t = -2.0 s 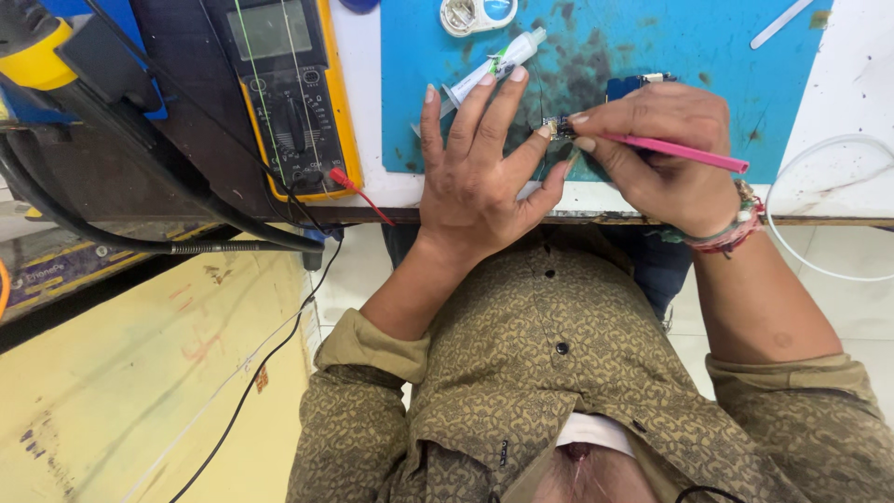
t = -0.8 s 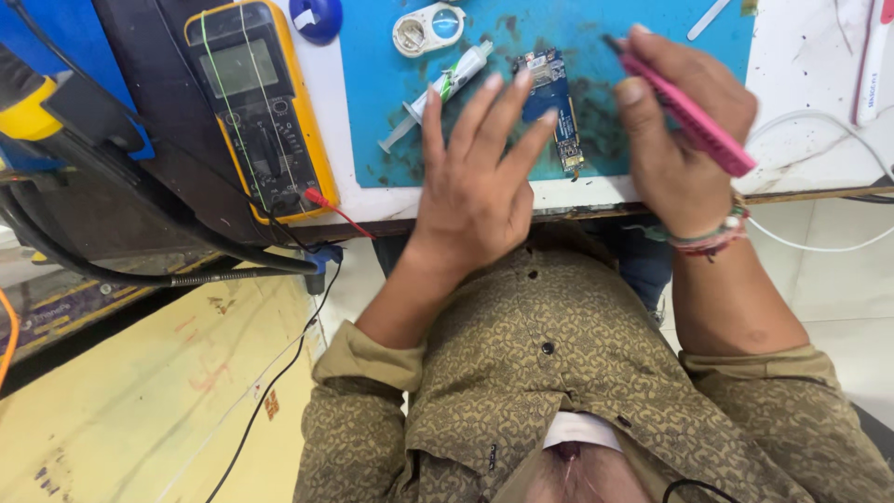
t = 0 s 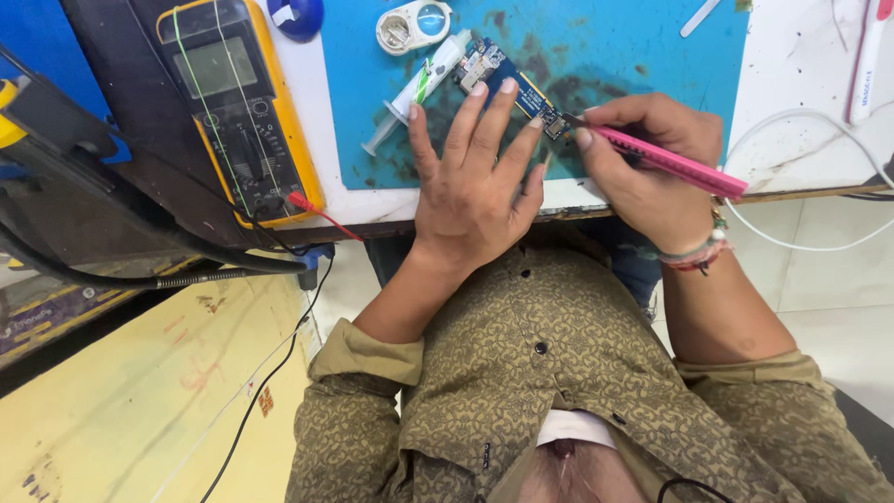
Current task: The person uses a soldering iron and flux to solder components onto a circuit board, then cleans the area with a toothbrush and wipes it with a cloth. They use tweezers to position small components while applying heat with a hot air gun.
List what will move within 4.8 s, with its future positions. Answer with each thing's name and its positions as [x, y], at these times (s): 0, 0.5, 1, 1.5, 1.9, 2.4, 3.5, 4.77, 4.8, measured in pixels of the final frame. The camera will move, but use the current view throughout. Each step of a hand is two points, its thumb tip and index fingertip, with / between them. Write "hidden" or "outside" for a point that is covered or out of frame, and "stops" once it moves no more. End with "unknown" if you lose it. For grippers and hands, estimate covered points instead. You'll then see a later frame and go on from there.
blue circuit board: [513, 87] [509, 88] [509, 89] [509, 90] [509, 88] [509, 88] [533, 112] [521, 114] [521, 114]
pink utility knife: [659, 158] [642, 168] [641, 168] [638, 174] [631, 185] [634, 185] [672, 147] [631, 144] [631, 144]
left hand: [540, 166]/[533, 122] [538, 169]/[531, 123] [538, 166]/[531, 125] [537, 165]/[530, 124] [538, 166]/[529, 125] [538, 166]/[531, 125] [521, 134]/[526, 72] [520, 145]/[519, 115] [520, 145]/[518, 115]
right hand: [588, 133]/[599, 122] [571, 132]/[586, 134] [575, 129]/[587, 132] [574, 136]/[585, 138] [570, 144]/[576, 142] [570, 144]/[575, 140] [611, 111]/[622, 102] [568, 109]/[575, 110] [567, 108]/[575, 110]

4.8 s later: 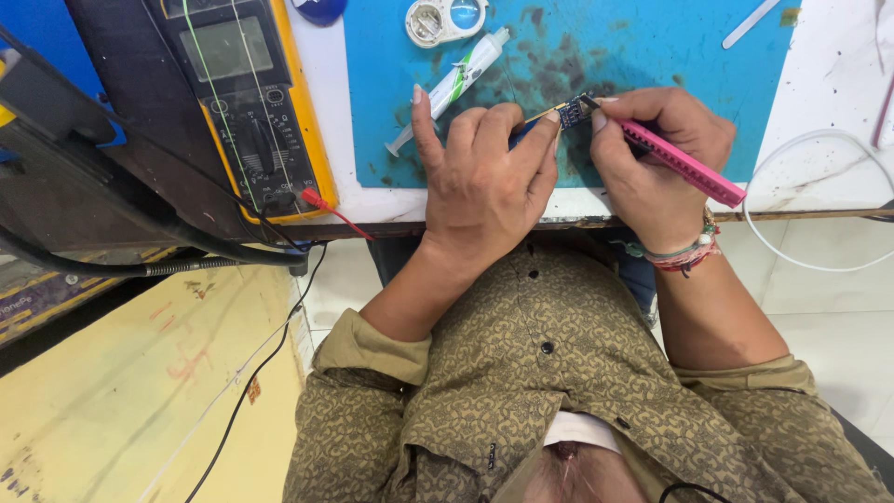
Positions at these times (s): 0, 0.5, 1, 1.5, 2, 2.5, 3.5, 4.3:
pink utility knife: [669, 154] [668, 157] [669, 159] [664, 155] [686, 149] [688, 132] [692, 143] [691, 148]
left hand: [552, 149]/[553, 117] [553, 148]/[554, 117] [552, 148]/[553, 116] [550, 147]/[553, 117] [556, 148]/[547, 107] [538, 153]/[560, 114] [548, 165]/[556, 138] [550, 163]/[557, 138]
right hand: [604, 111]/[612, 114] [603, 113]/[611, 118] [602, 113]/[611, 117] [598, 112]/[608, 115] [614, 107]/[634, 97] [604, 110]/[609, 98] [607, 133]/[616, 130] [609, 133]/[616, 129]

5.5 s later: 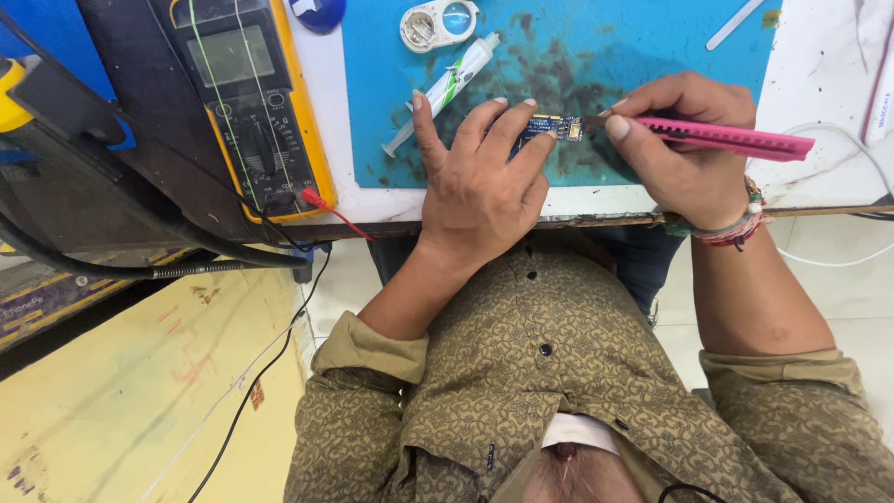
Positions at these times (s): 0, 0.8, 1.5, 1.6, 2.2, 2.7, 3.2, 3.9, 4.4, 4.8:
blue circuit board: [542, 129] [554, 125] [560, 150] [572, 141] [566, 133] [570, 138] [555, 134] [559, 124] stops
pink utility knife: [705, 136] [699, 133] [619, 201] [628, 164] [621, 180] [650, 158] [633, 174] [637, 180] [645, 184] [646, 182]
left hand: [540, 167]/[549, 138] [545, 154]/[542, 118] [570, 231]/[553, 181] [592, 247]/[579, 185] [523, 168]/[527, 129] [523, 170]/[546, 114] [525, 168]/[544, 113] stops
right hand: [614, 122]/[622, 119] [625, 106]/[636, 100] [578, 149]/[585, 123] [592, 127]/[600, 91] [588, 131]/[588, 96] [591, 127]/[595, 102] [565, 144]/[573, 127] [574, 144]/[576, 135] stops

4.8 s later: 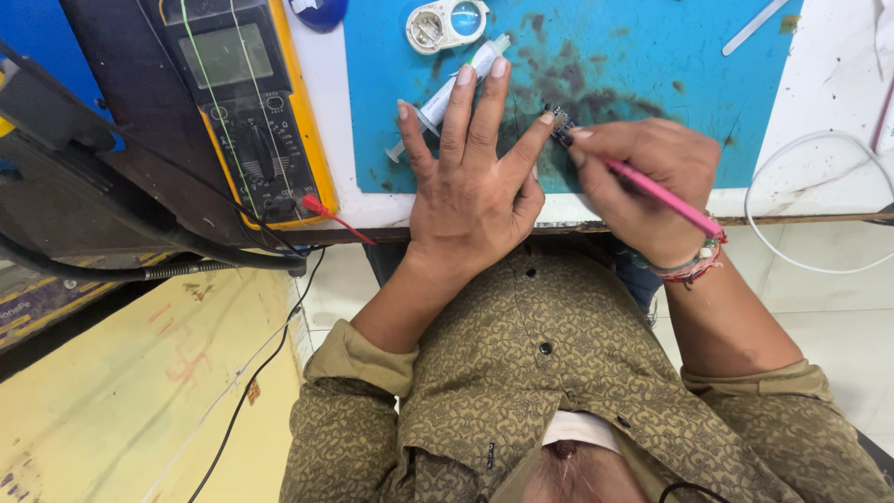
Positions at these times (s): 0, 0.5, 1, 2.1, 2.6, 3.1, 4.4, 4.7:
blue circuit board: [563, 129] [563, 128] [566, 132] [657, 149] [602, 129] [601, 124] stops
pink utility knife: [652, 189] [652, 185] [659, 174] [833, 43] stops
white and red toothbrush: [886, 112] [886, 112] [886, 112] outside [813, 59] [694, 95] [872, 4] outside
small white cloth: hidden hidden hidden hidden hidden [671, 71] [824, 2] hidden
left hand: [527, 170]/[546, 121] [527, 168]/[546, 122] [530, 169]/[547, 117] [640, 228]/[672, 175] [552, 206]/[576, 174] [605, 187]/[585, 119] [600, 183]/[582, 128] [600, 189]/[609, 131]
right hand: [580, 151]/[581, 141] [581, 148]/[583, 137] [585, 139]/[590, 133] [870, 74]/[880, 57] [885, 98]/outside [721, 109]/[692, 99] [828, 59]/[843, 21] [884, 55]/outside

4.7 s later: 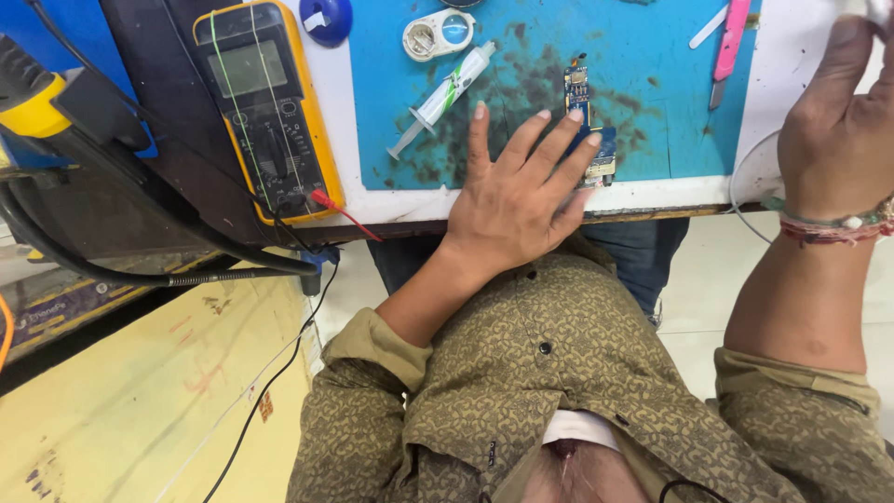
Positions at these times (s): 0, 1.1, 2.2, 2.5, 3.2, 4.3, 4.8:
blue circuit board: [587, 126] [584, 134] [581, 137] [582, 135] [579, 135] [586, 179] [583, 178]
white and red toothbrush: [855, 8] [625, 103] [616, 99] [619, 93] [709, 45] stops
left hand: [587, 191]/[591, 137] [596, 196]/[572, 151] [597, 194]/[572, 151] [595, 194]/[572, 152] [571, 187]/[566, 156] [533, 157]/[535, 140] [530, 176]/[540, 142]
right hand: [851, 55]/[863, 16] [641, 115]/[630, 110] [644, 101]/[636, 98] [647, 109]/[634, 102] [658, 113]/[663, 86] [612, 178]/[618, 153] [610, 177]/[617, 150]

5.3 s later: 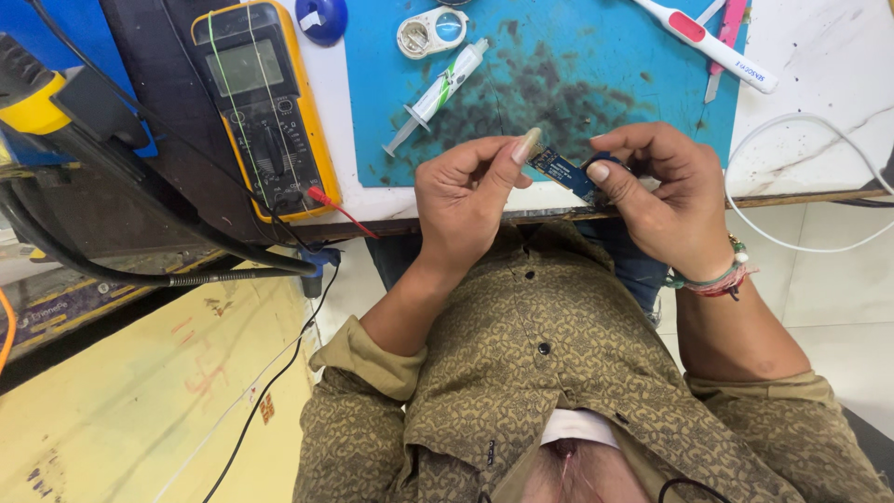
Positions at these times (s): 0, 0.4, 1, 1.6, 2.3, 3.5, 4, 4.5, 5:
blue circuit board: [571, 175] [569, 144] [577, 121] [600, 94] stops
black and yellow hot air gun: [70, 137] [70, 137] [70, 137] [70, 137] [70, 137] [407, 154] [560, 152] [394, 180] [380, 65]
thin white-handled tool: [711, 11] [711, 11] [711, 11] [711, 11] [711, 11] [711, 11] [711, 11] [711, 11] [780, 56]
left hand: [521, 149]/[531, 139] [477, 135]/[468, 81] [460, 152]/[439, 117] [477, 157]/[462, 124] [275, 168]/[199, 157] [388, 229]/[355, 205] [525, 298]/[501, 257] [333, 227]/[329, 178] [342, 7]/[342, 10]
right hand: [596, 169]/[600, 144] [598, 125]/[591, 109] [599, 134]/[602, 98] [727, 106]/[737, 77] [698, 91]/[726, 52] [525, 231]/[519, 221] [499, 194]/[484, 162] [805, 31]/[790, 10] unknown

